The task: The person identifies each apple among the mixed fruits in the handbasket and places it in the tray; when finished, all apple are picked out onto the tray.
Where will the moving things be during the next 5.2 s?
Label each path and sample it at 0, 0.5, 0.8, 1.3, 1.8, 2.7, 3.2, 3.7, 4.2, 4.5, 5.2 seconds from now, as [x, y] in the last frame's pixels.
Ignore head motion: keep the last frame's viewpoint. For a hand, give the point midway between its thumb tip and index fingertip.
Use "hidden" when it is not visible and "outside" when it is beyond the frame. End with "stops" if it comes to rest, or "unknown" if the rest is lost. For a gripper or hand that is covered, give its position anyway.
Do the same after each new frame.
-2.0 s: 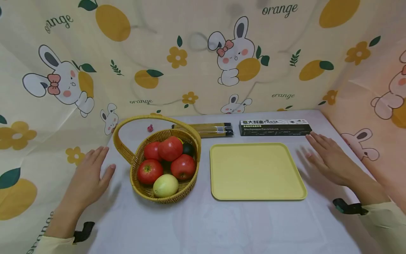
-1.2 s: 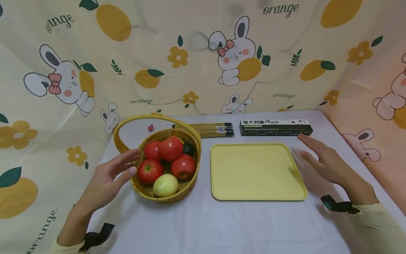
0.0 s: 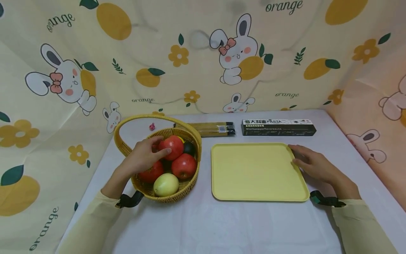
red apple: [173, 147] [173, 147] [171, 148] [166, 154] [197, 163] [264, 159] [276, 156] [278, 152] [278, 155] stops
left hand: [171, 144] [175, 144] [174, 146] [170, 151] [201, 161] [269, 158] [281, 155] [282, 151] [279, 151] [276, 158] [202, 176]

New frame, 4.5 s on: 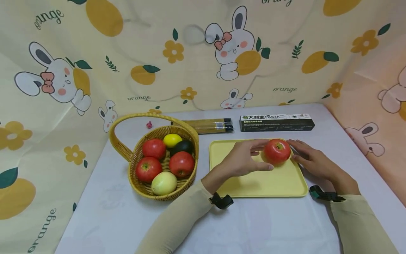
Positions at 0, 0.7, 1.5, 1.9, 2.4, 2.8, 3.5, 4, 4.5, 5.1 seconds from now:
red apple: [182, 164] [182, 164] [182, 165] [182, 165] [182, 164] [181, 164] [179, 159] [203, 173] [236, 165] [251, 147]
left hand: [274, 155] [199, 174] [186, 167] [187, 164] [188, 160] [187, 163] [184, 159] [207, 171] [241, 163] [256, 144]

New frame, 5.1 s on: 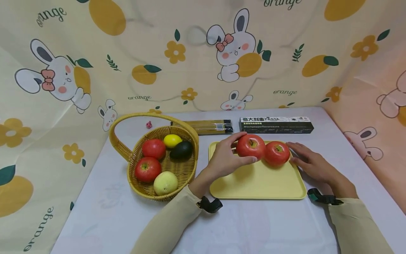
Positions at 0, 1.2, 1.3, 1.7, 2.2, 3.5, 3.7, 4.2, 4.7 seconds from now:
red apple: [148, 170] [148, 170] [148, 170] [148, 170] [148, 170] [155, 167] [155, 167] [156, 168] [153, 162]
left hand: [256, 145] [253, 149] [254, 150] [237, 165] [172, 171] [161, 166] [162, 166] [162, 166] [160, 160]

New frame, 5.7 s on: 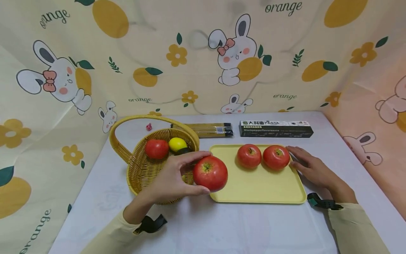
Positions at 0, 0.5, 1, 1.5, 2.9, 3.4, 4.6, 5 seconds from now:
red apple: [210, 174] [251, 177] [273, 183] [279, 185] stops
red apple: [157, 149] [157, 149] [157, 149] [157, 149] [157, 149] [157, 149] [162, 155] [159, 155]
left hand: [215, 171] [257, 174] [279, 179] [286, 181] [192, 164] [160, 145] [169, 154] [167, 152]

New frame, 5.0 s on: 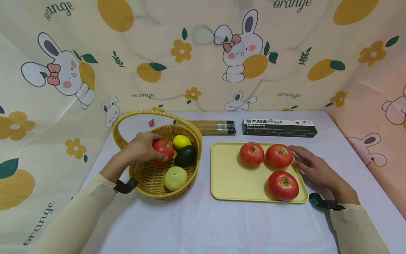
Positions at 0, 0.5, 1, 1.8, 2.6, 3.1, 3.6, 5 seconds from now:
red apple: [162, 151] [159, 153] [163, 159] [196, 176] [232, 183] [247, 182] [251, 183] [253, 181]
left hand: [169, 149] [166, 150] [168, 157] [200, 173] [236, 180] [251, 179] [256, 179] [216, 167]

